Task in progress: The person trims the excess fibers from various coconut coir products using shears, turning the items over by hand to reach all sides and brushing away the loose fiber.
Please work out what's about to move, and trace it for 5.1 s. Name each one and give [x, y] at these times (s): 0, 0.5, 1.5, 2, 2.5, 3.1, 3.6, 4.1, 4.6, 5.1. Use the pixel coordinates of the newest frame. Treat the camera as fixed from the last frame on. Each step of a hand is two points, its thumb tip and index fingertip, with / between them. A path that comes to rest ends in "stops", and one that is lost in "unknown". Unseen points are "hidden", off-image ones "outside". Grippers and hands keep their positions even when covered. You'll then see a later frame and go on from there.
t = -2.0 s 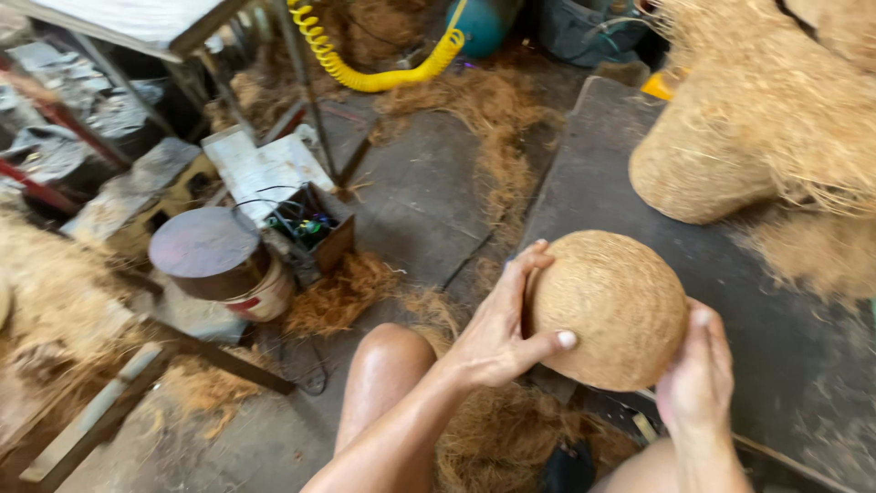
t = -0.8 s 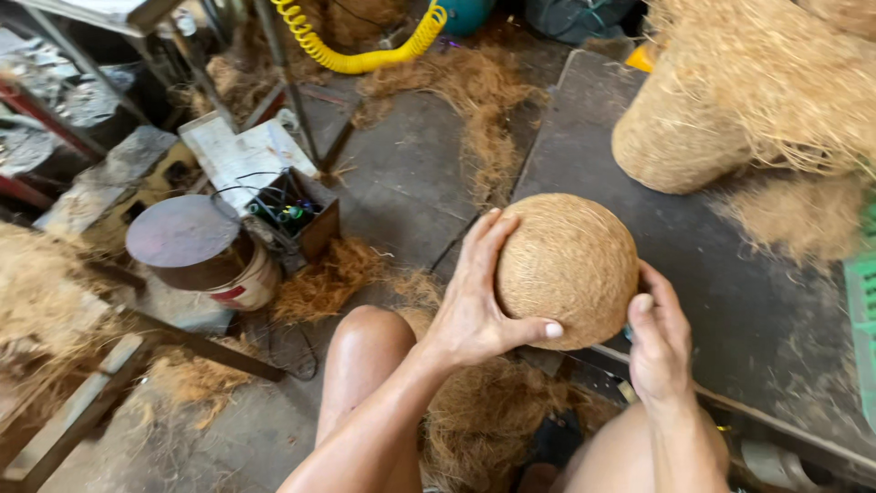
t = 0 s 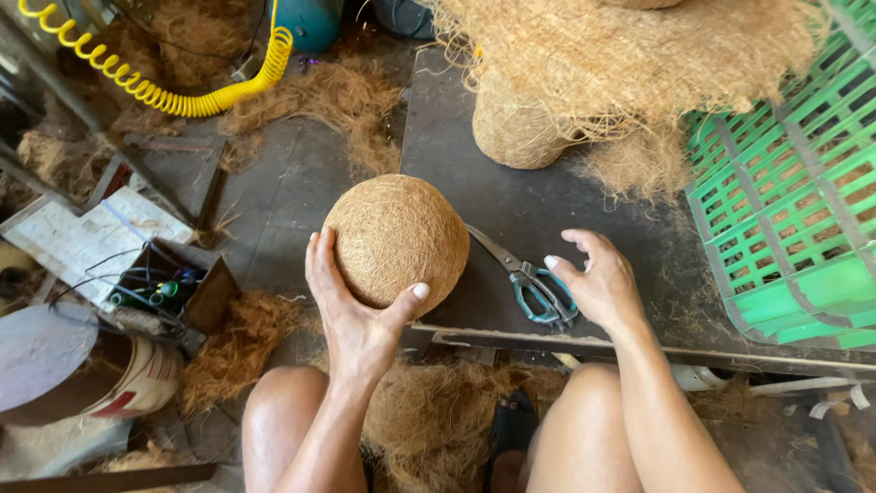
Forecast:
small dome-shaped coir bowl: [397, 244] [406, 219] [449, 141] [437, 150] stops
deep coir pot liner with flared rim: hidden hidden hidden hidden hidden outside [427, 230] [416, 283] [424, 283] [410, 289]
left hand: [429, 294]/[325, 228] [435, 265]/[338, 203] [472, 180]/[424, 123] [421, 167]/[359, 136] [396, 165]/[335, 133] [389, 157]/[346, 99] [317, 298]/[320, 243] [389, 378]/[334, 299] [394, 379]/[352, 302] [424, 395]/[327, 306]
right hand: [553, 263]/[566, 236] [645, 179]/[645, 170] [686, 171]/[717, 163] unknown

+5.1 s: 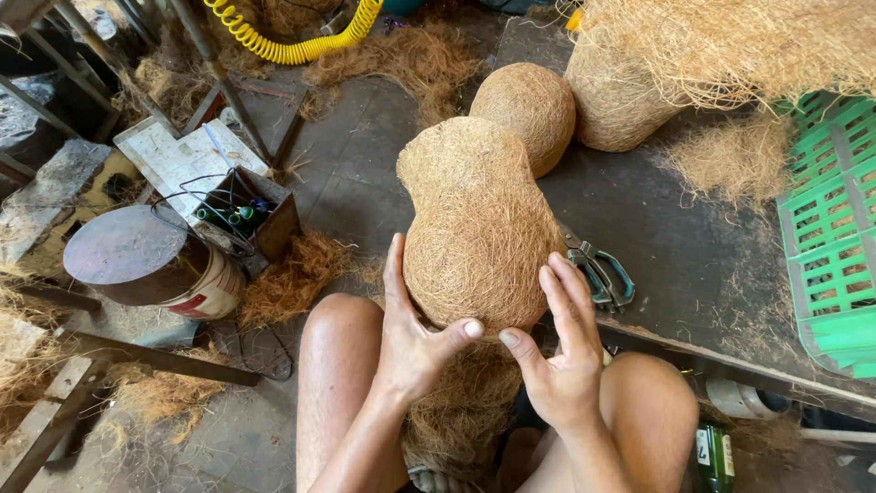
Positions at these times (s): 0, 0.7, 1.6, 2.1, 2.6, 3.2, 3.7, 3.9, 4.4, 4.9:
deep coir pot liner with flared rim: [478, 230] [389, 200] [403, 197] [397, 195] [398, 195] [473, 217] [470, 246] [467, 249] [470, 248] [465, 267]
teal-handled shears: [595, 268] [578, 253] [519, 273] [515, 278] [551, 253] [558, 242] [555, 253] [554, 256] [558, 261] [596, 275]
left hand: [477, 326]/[395, 237] [379, 270]/[307, 217] [403, 268]/[329, 219] [401, 268]/[327, 220] [396, 276]/[324, 222] [466, 351]/[363, 256] [453, 375]/[405, 278] [453, 376]/[405, 263] [456, 346]/[402, 227] [458, 340]/[439, 223]
right hand: [510, 330]/[550, 270] [601, 282]/[606, 258] [541, 320]/[553, 280] [537, 307]/[546, 281] [540, 298]/[540, 279] [538, 281]/[538, 260] [543, 282]/[543, 264] [543, 285]/[542, 268] [554, 299]/[553, 283] [635, 311]/[627, 262]

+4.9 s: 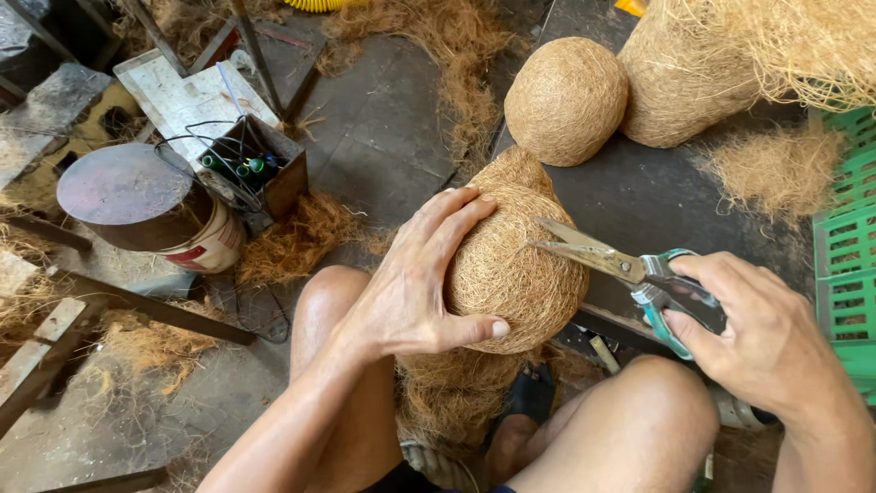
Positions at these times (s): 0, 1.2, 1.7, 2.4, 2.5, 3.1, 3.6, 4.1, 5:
deep coir pot liner with flared rim: [515, 255] [517, 245] [537, 246] [531, 220] [526, 228] [490, 194] [526, 235] [511, 256] [483, 234]
teal-handled shears: [638, 277] [619, 273] [625, 264] [661, 278] [655, 291] [610, 278] [624, 266] [607, 264] [583, 299]
left hand: [502, 332]/[489, 203] [501, 323]/[464, 201] [495, 287]/[471, 236] [524, 329]/[459, 219] [534, 341]/[466, 216] [479, 281]/[380, 190] [528, 349]/[461, 220] [531, 358]/[473, 203] [529, 312]/[474, 197]
right hand: [675, 319]/[674, 267] [611, 312]/[595, 290] [615, 292]/[590, 277] [631, 326]/[610, 276] [619, 344]/[604, 287] [567, 325]/[584, 286] [591, 297]/[593, 284] [583, 299]/[570, 273] [603, 343]/[623, 313]

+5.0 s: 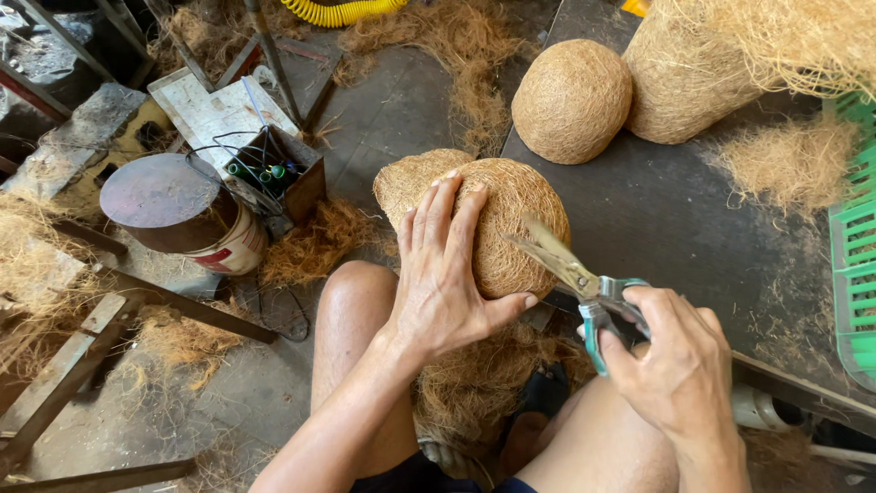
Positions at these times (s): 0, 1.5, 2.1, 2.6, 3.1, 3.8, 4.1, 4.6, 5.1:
deep coir pot liner with flared rim: [490, 226] [516, 235] [493, 216] [474, 200] [465, 196] stops
teal-handled shears: [591, 290] [611, 297] [570, 287] [587, 290] [584, 289] [584, 293] [583, 296] [586, 299] [592, 304]
left hand: [535, 299]/[481, 191] [483, 321]/[411, 193] [467, 289]/[403, 220] [463, 295]/[382, 201] [465, 301]/[372, 211] [464, 304]/[364, 213] [465, 306]/[365, 214] [466, 307]/[365, 219] [472, 310]/[371, 223]
right hand: [611, 333]/[631, 303] [594, 342]/[609, 301] [573, 325]/[603, 293] [596, 338]/[617, 302] [596, 338]/[612, 303] [598, 342]/[611, 308] [596, 341]/[612, 308] [598, 345]/[611, 315] [602, 350]/[616, 318]

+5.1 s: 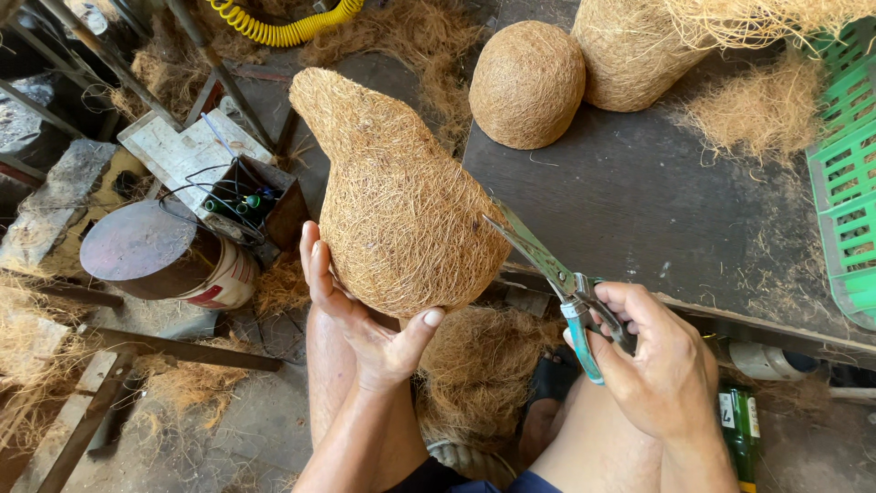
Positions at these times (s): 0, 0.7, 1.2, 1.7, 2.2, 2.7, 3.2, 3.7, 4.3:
deep coir pot liner with flared rim: [405, 200] [411, 206] [415, 205] [469, 211] [480, 264] [517, 289] [528, 305] [561, 327] [522, 314]
teal-handled shears: [568, 288] [553, 272] [561, 275] [572, 247] [662, 233] [674, 225] [670, 222] [666, 205] [644, 209]
left hand: [435, 317]/[318, 246] [429, 315]/[318, 239] [431, 319]/[320, 240] [488, 352]/[382, 250] [408, 271]/[401, 259] [430, 274]/[430, 242] [435, 275]/[441, 262] [461, 306]/[481, 251] [429, 272]/[486, 263]
right hand: [583, 332]/[594, 298] [569, 313]/[589, 284] [567, 312]/[587, 294] [554, 294]/[560, 298] [614, 287]/[623, 288] [642, 264]/[635, 261] [634, 266]/[624, 252] [632, 277]/[616, 257] [606, 262]/[584, 234]

